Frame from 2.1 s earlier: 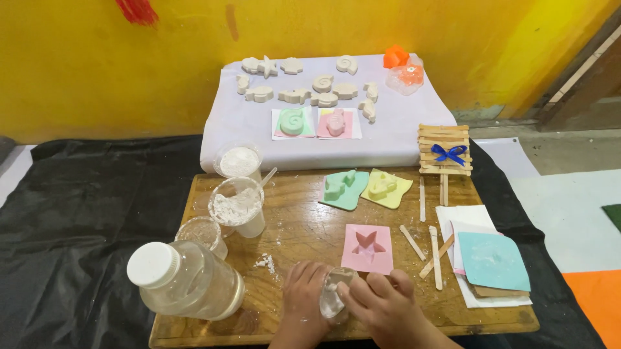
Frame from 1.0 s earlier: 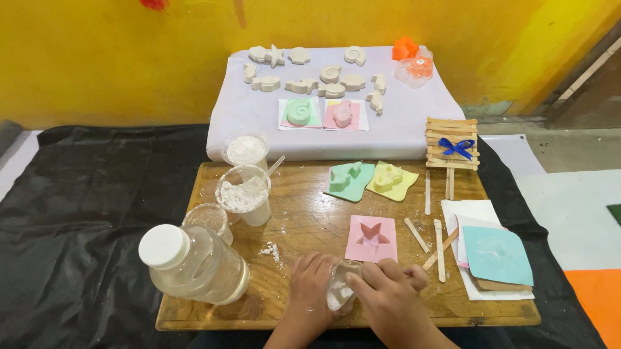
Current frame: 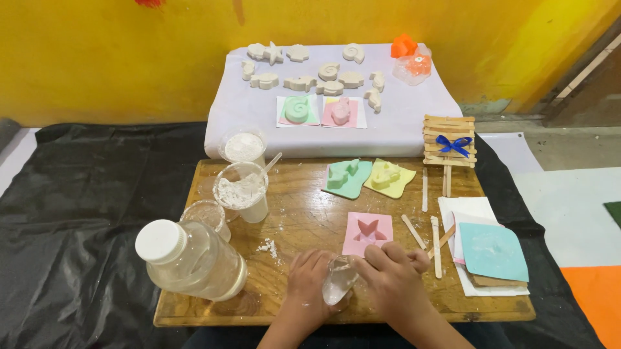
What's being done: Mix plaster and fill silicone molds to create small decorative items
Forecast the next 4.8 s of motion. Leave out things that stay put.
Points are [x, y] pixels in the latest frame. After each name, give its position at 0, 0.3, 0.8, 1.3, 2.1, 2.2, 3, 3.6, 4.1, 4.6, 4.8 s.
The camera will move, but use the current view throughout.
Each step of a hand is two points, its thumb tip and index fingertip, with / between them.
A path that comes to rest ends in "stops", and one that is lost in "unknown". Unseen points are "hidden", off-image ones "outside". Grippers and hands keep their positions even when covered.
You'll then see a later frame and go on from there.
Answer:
small clear plastic cup of wet plaster: [339, 281] [336, 282] [339, 284] [335, 281] [345, 273] [346, 272] [349, 266] [350, 270] [353, 267] [351, 255] [348, 248]
wooden stirring stick: [343, 268] [346, 262] [343, 278] [351, 266] hidden hidden [350, 269] [348, 272] [352, 259] [353, 242] [359, 250]
left hand: [352, 290]/[338, 264] [349, 288]/[337, 264] [347, 284]/[339, 265] [347, 292]/[343, 263] [361, 287]/[347, 247] [363, 282]/[348, 246] [365, 271]/[353, 247] [367, 276]/[355, 253] [369, 276]/[356, 251] [366, 265]/[352, 235] [362, 255]/[348, 230]
right hand: [375, 268]/[361, 274] [370, 267]/[359, 272] [366, 276]/[352, 274] [368, 272]/[359, 283] [375, 262]/[355, 255] [384, 256]/[366, 258] [383, 260]/[367, 264] [380, 261]/[366, 266] [392, 251]/[365, 254] [381, 245]/[368, 245] [385, 245]/[371, 244]

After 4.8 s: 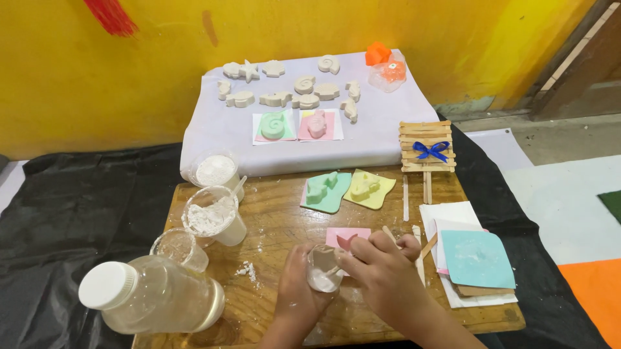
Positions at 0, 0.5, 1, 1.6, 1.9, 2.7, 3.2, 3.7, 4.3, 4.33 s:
small clear plastic cup of wet plaster: [324, 269] [321, 249] [326, 244] [328, 242] [331, 246] [336, 247] stops
wooden stirring stick: [333, 270] [330, 247] [330, 242] [337, 231] [343, 249] [345, 247] [345, 247] [345, 247] [345, 242] [348, 238]
left hand: [339, 274]/[324, 249] [336, 264]/[315, 239] [331, 262]/[319, 232] [336, 254]/[322, 231] [342, 255]/[328, 236] [339, 267]/[330, 237] [338, 269]/[325, 241] [318, 267]/[324, 244] [316, 264]/[324, 245] [321, 266]/[325, 245]
right hand: [360, 263]/[344, 264] [333, 258]/[343, 246] [356, 229]/[335, 239] [367, 228]/[343, 229] [367, 240]/[345, 242] [369, 240]/[347, 242] [373, 243]/[350, 242] [374, 241]/[351, 241] [374, 242]/[354, 241] [376, 242]/[356, 239]

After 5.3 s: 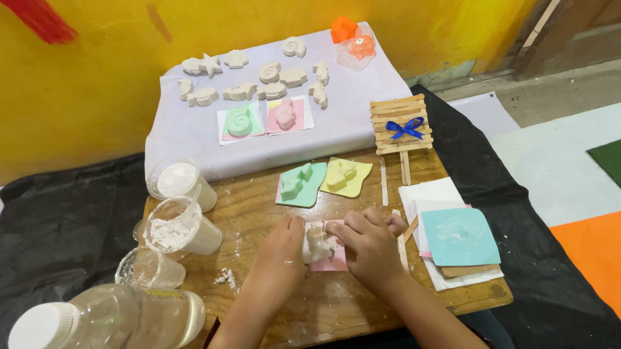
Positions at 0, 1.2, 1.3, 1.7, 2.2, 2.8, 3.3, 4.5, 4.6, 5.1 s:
small clear plastic cup of wet plaster: [317, 242] [318, 238] [317, 238] [311, 237] [311, 236] [310, 235] [310, 236] [318, 238] [314, 237] [304, 233]
wooden stirring stick: [328, 236] [325, 243] [327, 244] [348, 241] [346, 242] [340, 236] [339, 237] [344, 234] [346, 235] [338, 233]
left hand: [302, 262]/[301, 242] [290, 255]/[301, 239] [290, 259]/[300, 240] [284, 259]/[296, 233] [292, 260]/[297, 230] [290, 260]/[296, 232] [289, 258]/[297, 232] [284, 256]/[301, 237] [280, 254]/[299, 232] [277, 257]/[293, 228]
right hand: [353, 231]/[331, 233] [350, 238]/[332, 239] [354, 241]/[335, 241] [387, 247]/[360, 238] [386, 249]/[357, 239] [362, 231]/[354, 234] [371, 236]/[353, 237] [383, 235]/[356, 230] [391, 242]/[359, 232] [381, 231]/[352, 230]

